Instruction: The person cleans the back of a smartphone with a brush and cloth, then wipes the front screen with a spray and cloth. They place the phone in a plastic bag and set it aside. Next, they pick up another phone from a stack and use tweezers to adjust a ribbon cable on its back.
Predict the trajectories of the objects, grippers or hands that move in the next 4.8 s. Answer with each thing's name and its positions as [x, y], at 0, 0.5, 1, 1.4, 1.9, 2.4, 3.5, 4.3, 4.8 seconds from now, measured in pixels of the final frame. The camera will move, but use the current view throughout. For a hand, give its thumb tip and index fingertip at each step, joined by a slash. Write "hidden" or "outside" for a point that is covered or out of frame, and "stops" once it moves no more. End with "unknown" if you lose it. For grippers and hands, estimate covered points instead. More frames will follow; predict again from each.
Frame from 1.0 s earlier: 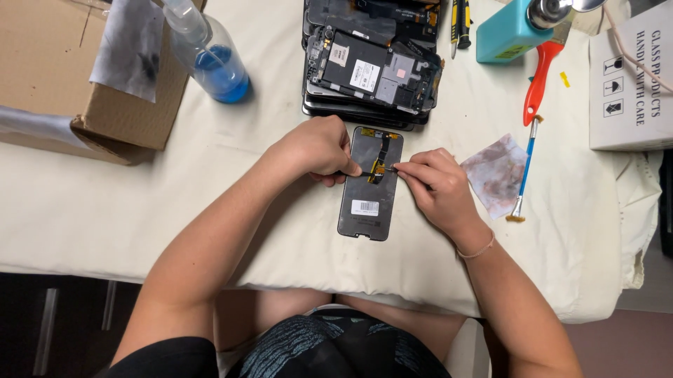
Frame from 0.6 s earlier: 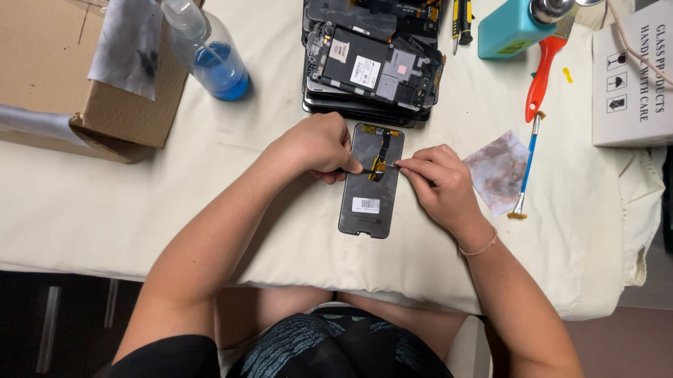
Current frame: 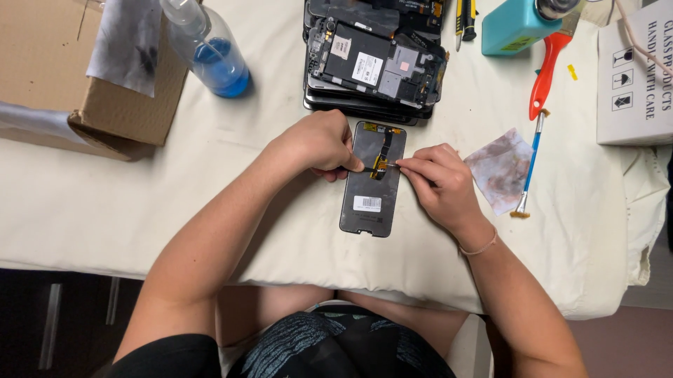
small metal tweezers: [395, 164] [393, 162] [392, 162] [390, 163] [397, 164] [390, 162] [429, 148] [391, 164] [402, 142]
left hand: [356, 169]/[348, 170] [356, 170]/[347, 171] [356, 170]/[347, 171] [357, 170]/[347, 171] [355, 169]/[347, 172] [353, 167]/[346, 170] [353, 166]/[345, 170] [359, 163]/[346, 162] [386, 149]/[365, 145]
right hand: [401, 165]/[398, 163] [400, 164]/[396, 162] [399, 164]/[395, 163] [398, 164]/[394, 163] [404, 164]/[400, 168] [397, 162]/[392, 163] [432, 150]/[429, 147] [400, 165]/[394, 163] [413, 133]/[405, 130]

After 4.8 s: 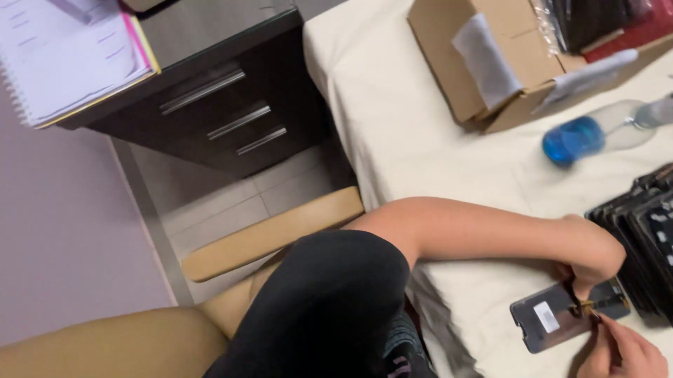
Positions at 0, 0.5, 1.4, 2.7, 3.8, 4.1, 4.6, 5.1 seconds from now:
small metal tweezers: [594, 313] [592, 315] [587, 319] [599, 325] [597, 324] [600, 326] [600, 329] [637, 343]
left hand: [581, 303]/[570, 283] [596, 304]/[584, 283] [564, 295]/[550, 262] [574, 297]/[554, 272] [572, 297]/[554, 271] [572, 296]/[554, 270] [570, 295]/[553, 269] [570, 300]/[549, 267]

